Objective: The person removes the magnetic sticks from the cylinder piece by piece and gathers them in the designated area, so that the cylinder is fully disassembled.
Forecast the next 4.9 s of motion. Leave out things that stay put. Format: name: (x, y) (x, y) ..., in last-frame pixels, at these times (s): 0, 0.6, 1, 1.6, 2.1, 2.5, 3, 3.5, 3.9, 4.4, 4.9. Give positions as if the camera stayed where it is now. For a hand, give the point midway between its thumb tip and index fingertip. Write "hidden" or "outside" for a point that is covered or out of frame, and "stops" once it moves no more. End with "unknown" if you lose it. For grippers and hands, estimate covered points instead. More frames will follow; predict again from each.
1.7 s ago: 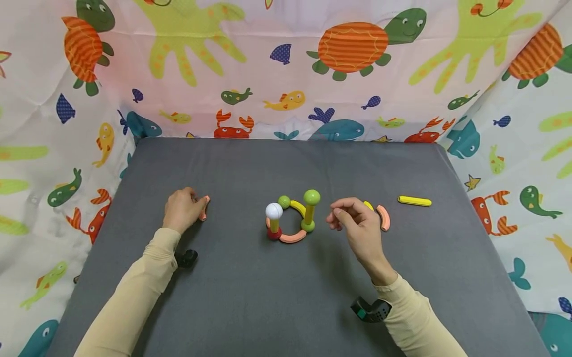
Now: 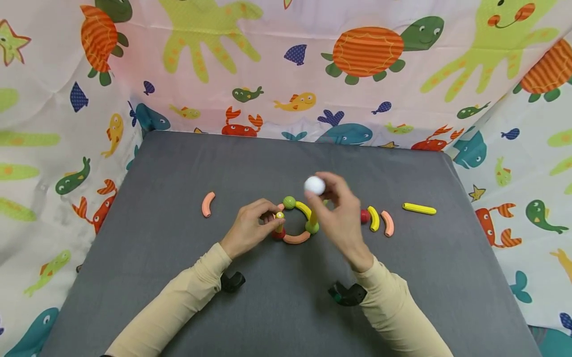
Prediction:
white ball: (314, 185) (331, 203) (249, 145) stops
green ball: (319, 200) (319, 200) (320, 200) (323, 209) (308, 221) (306, 222) (295, 225) (293, 224) (296, 221) (331, 194) (314, 155)
yellow straight stick: (316, 215) (316, 215) (315, 216) (315, 225) (297, 233) (297, 234) (292, 237) (292, 238) (293, 236) stops
yellow straight stick: (280, 220) (280, 221) (280, 222) (279, 213) (280, 200) stops
red ball: (278, 234) (278, 234) (279, 235) (279, 226) (277, 212) hidden hidden hidden hidden hidden hidden
green ball: (312, 226) (312, 226) (311, 227) (309, 237) (289, 243) stops
green ball: (289, 202) (289, 202) (289, 203) (303, 205) (313, 216) hidden hidden hidden hidden (310, 217) (310, 217)
pink curved stick: (297, 238) (297, 238) (297, 239) (291, 239) (275, 231) hidden hidden hidden hidden hidden hidden
pink curved stick: (279, 207) (279, 207) (279, 209) (291, 205) stops
yellow curved stick: (304, 208) (304, 208) (303, 209) (312, 214) (307, 228) (303, 241) (307, 235) stops
left hand: (284, 219) (286, 220) (285, 226) (278, 223) (275, 214) (294, 229) (295, 231) (294, 231) (295, 231) (300, 231) (300, 231)
right hand: (312, 184) (339, 201) (322, 215) (310, 234) (299, 240) (309, 221) (291, 223) (291, 222) (293, 220) (331, 189) (337, 203)

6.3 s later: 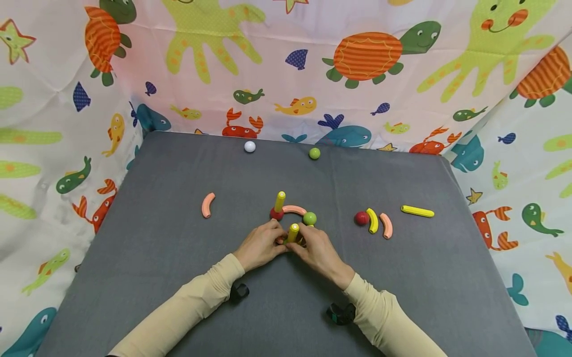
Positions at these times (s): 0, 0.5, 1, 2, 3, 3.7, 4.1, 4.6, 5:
yellow straight stick: (292, 233) (294, 232) (295, 227) (416, 212) (420, 218) stops
yellow straight stick: (280, 201) (280, 201) (280, 201) (280, 201) (280, 201) (282, 218) (300, 231) stops
red ball: (277, 213) (277, 213) (277, 213) (277, 213) (277, 213) (280, 229) (298, 241) stops
green ball: hidden hidden (291, 245) (290, 243) (289, 244) (313, 220) (312, 217) stops
green ball: (309, 218) (309, 218) (309, 218) (309, 218) (309, 218) (292, 200) (277, 213) stops
pink curved stick: hidden hidden hidden hidden (276, 231) (295, 236) (309, 235) (311, 227) (311, 227)
pink curved stick: (294, 209) (294, 209) (294, 209) (294, 209) (296, 209) (278, 207) hidden hidden hidden
yellow curved stick: (307, 236) (307, 236) (307, 236) (307, 236) (302, 242) (306, 207) (294, 207) stops
left hand: (290, 244) (291, 243) (290, 245) (291, 246) (274, 206) (283, 227) (300, 241) stops
right hand: (291, 241) (292, 240) (295, 237) (424, 212) (308, 231) (308, 229) (309, 219) (301, 235) (296, 239)

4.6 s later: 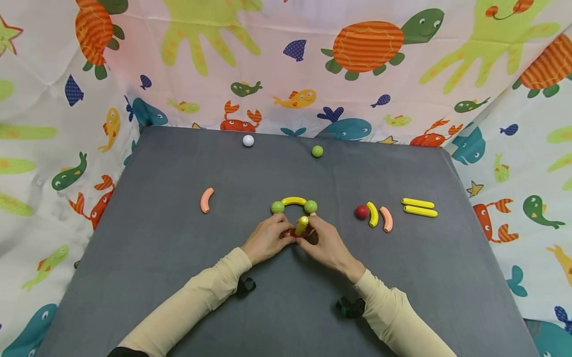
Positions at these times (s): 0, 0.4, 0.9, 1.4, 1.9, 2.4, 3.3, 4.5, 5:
yellow straight stick: (302, 225) (300, 225) (303, 224) (372, 194) (416, 218) (406, 214) (421, 218) stops
red ball: (296, 234) (295, 234) (295, 233) (296, 236) (296, 236) (296, 236) hidden hidden (307, 232)
green ball: (310, 206) (310, 206) (310, 206) (310, 206) (310, 206) (310, 206) (298, 201) stops
green ball: (278, 207) (278, 207) (278, 207) (278, 207) (278, 207) (278, 207) (271, 217) stops
yellow curved stick: (294, 200) (294, 200) (294, 200) (294, 200) (294, 200) (294, 200) (280, 204) stops
right hand: (300, 230) (296, 233) (298, 229) (371, 195) (423, 216) (401, 212) (300, 233) (303, 231) (312, 225)

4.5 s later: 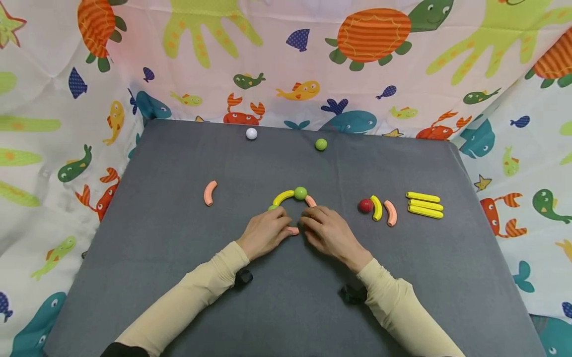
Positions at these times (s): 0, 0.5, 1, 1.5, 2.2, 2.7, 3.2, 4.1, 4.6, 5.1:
red ball: hidden (309, 225) (308, 226) (306, 209) (269, 170) (295, 148) stops
green ball: (272, 208) (272, 209) (273, 211) (273, 210) (273, 210) (274, 210) (287, 222) stops
pink curved stick: (292, 231) (295, 231) hidden hidden (282, 228) (284, 229) (296, 230) (301, 225) (295, 213) (225, 185)
left hand: (293, 226) (300, 221) (310, 228) (306, 209) (268, 170) (280, 209) (293, 222) (293, 222) (298, 216) (226, 191)
right hand: (306, 224) (315, 218) (311, 223) (311, 221) (310, 223) (315, 217) (299, 229) (303, 221) (307, 207) (314, 206)

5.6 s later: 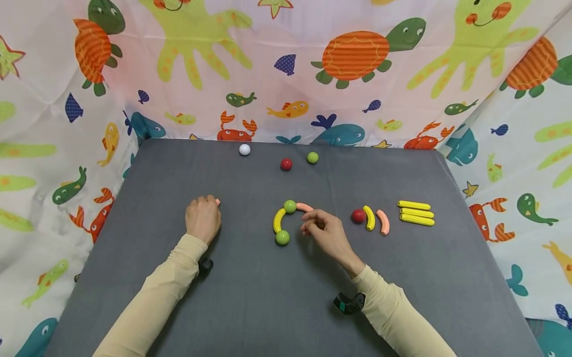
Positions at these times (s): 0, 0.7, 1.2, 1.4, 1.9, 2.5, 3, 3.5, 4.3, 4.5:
green ball: (290, 206) (290, 206) (275, 212) (268, 223) (271, 223) (271, 223) (271, 223) (273, 222) (287, 229) (287, 230)
green ball: (282, 237) (281, 238) (293, 238) (298, 239) (296, 243) (302, 223) (279, 157) stops
pink curved stick: (305, 207) (305, 207) (290, 202) (276, 208) (280, 208) (280, 208) (280, 208) (282, 207) (296, 226) (298, 234)
yellow curved stick: (278, 219) (279, 220) (285, 237) (289, 242) (289, 244) (288, 245) (287, 246) (278, 241) (278, 228) (274, 232)
left hand: (217, 205) (280, 225) (289, 238) (292, 244) (293, 245) (293, 246) (292, 244) (278, 222) (287, 226) (280, 232)
right hand: (307, 221) (284, 238) (298, 237) (298, 239) (295, 241) (308, 215) (317, 203) (286, 244) (294, 230) (293, 227)

